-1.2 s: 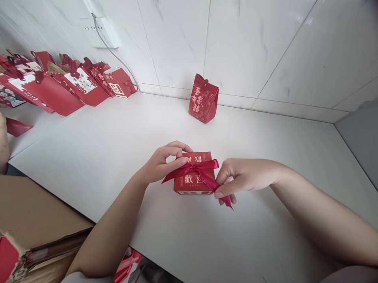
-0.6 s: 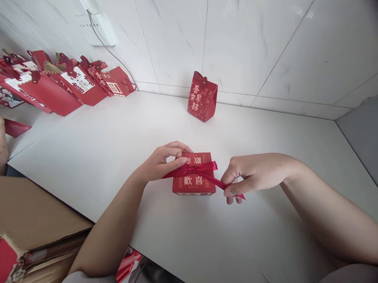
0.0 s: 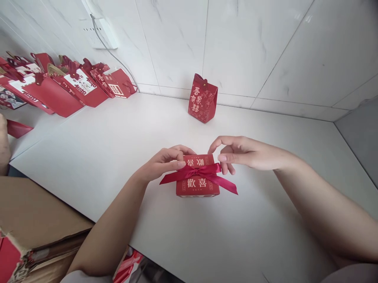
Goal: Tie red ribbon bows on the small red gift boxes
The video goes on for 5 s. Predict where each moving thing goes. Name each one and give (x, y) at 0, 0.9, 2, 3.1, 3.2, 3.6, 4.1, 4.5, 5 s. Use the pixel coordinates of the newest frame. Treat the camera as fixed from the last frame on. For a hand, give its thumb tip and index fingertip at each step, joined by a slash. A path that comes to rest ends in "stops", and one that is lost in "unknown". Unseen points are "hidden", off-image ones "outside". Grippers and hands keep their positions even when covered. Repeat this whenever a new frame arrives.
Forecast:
red gift box with gold characters and ribbon bow: (198, 175) (197, 175) (198, 173) (197, 175) (197, 175) (193, 172) (189, 171) (192, 171) (194, 171)
left hand: (185, 163)/(178, 172) (190, 174)/(184, 177) (190, 179)/(195, 172) (186, 167)/(187, 176) (186, 168)/(187, 176) (184, 163)/(185, 174) (191, 166)/(184, 172) (193, 168)/(177, 173) (187, 157)/(186, 167)
right hand: (221, 162)/(213, 159) (218, 177)/(218, 170) (214, 172)/(228, 175) (215, 175)/(230, 176) (215, 175)/(230, 175) (213, 167)/(218, 170) (213, 184)/(219, 197) (215, 190)/(233, 205) (232, 196)/(235, 194)

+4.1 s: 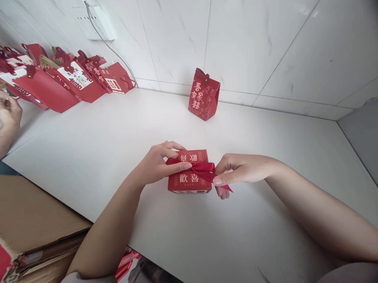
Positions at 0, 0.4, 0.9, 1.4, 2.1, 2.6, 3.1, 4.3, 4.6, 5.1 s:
red gift box with gold characters and ribbon bow: (190, 171) (192, 171) (195, 171) (194, 171) (201, 178) (194, 160) (191, 147) (193, 151) stops
left hand: (191, 166)/(185, 171) (193, 167)/(177, 173) (188, 156)/(187, 167) (194, 160)/(190, 149) (207, 174)/(203, 160) (191, 151)/(185, 142) (172, 138)/(173, 146) (173, 145)/(174, 162) (176, 149)/(173, 161) (176, 149)/(178, 162)
right hand: (215, 185)/(220, 198) (217, 191)/(236, 207) (234, 197)/(237, 194) (220, 179)/(216, 174) (209, 165)/(217, 165) (223, 144)/(201, 133) (197, 170)/(211, 122) (217, 131)/(211, 137) (212, 134)/(215, 142) (213, 133)/(212, 141)

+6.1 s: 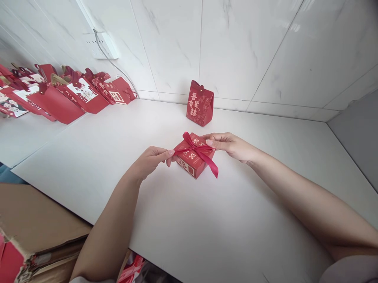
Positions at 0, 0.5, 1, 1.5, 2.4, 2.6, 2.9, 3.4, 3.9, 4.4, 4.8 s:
red gift box with gold characters and ribbon bow: (193, 156) (199, 159) (201, 159) (184, 146) (190, 136) (191, 137) (190, 137) (196, 133) (183, 131) (190, 136) (190, 134)
left hand: (175, 152)/(167, 166) (173, 182)/(169, 189) (197, 182)/(195, 146) (180, 157)/(171, 132) unknown
right hand: (207, 141)/(199, 144) (215, 128)/(209, 143) (223, 122)/(213, 130) (208, 149)/(209, 130) (202, 149)/(201, 131) (202, 149)/(200, 132) (202, 149)/(200, 133) (201, 147)/(212, 125) (202, 149)/(206, 131) stops

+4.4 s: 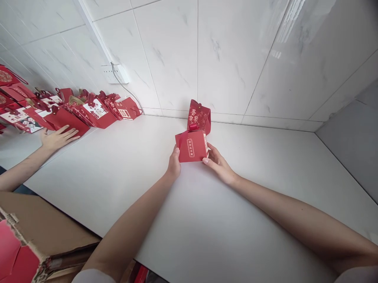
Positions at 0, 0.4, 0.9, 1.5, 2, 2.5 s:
red gift box with gold characters and ribbon bow: (192, 146) (192, 145) (196, 142) (187, 143) (194, 152) (179, 160)
left hand: (178, 147)/(188, 143) (179, 146)/(188, 142) (197, 155)/(188, 138) (173, 144)/(185, 142) (185, 153)/(192, 148) (161, 139)/(167, 141)
right hand: (204, 158)/(205, 141) (204, 157)/(205, 142) (200, 166)/(214, 136) (204, 159)/(205, 143) (200, 167)/(210, 139) (219, 145)/(215, 144)

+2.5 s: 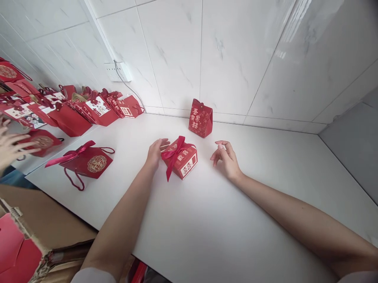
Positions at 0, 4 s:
red gift box with gold characters and ribbon bow: (180, 159) (86, 163)
left hand: (162, 137)/(169, 140) (97, 149)/(82, 151)
right hand: (220, 145)/(217, 144) (208, 158)/(206, 159)

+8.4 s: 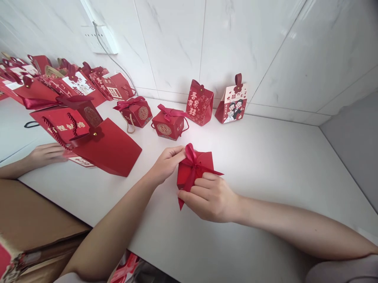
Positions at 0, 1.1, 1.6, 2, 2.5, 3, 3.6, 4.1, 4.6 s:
plain-topped red gift box with bow and cord handles: (195, 171) (191, 174) (190, 176) (197, 179) (197, 179) (194, 178) (191, 176) (189, 177) (192, 171)
left hand: (191, 149)/(190, 163) (195, 167)/(181, 170) (194, 171)/(175, 169) (193, 173)/(188, 176) (188, 168)/(183, 174) (190, 167)/(177, 176) (187, 164)/(171, 172) (183, 164)/(166, 170) (179, 170)/(166, 175)
right hand: (186, 192)/(183, 195) (195, 173)/(202, 165) (210, 183)/(226, 185) (218, 153)/(208, 151) (207, 165)/(206, 169) (207, 167)/(212, 174) (207, 170)/(215, 177) (209, 172)/(217, 178) (209, 161)/(217, 172)

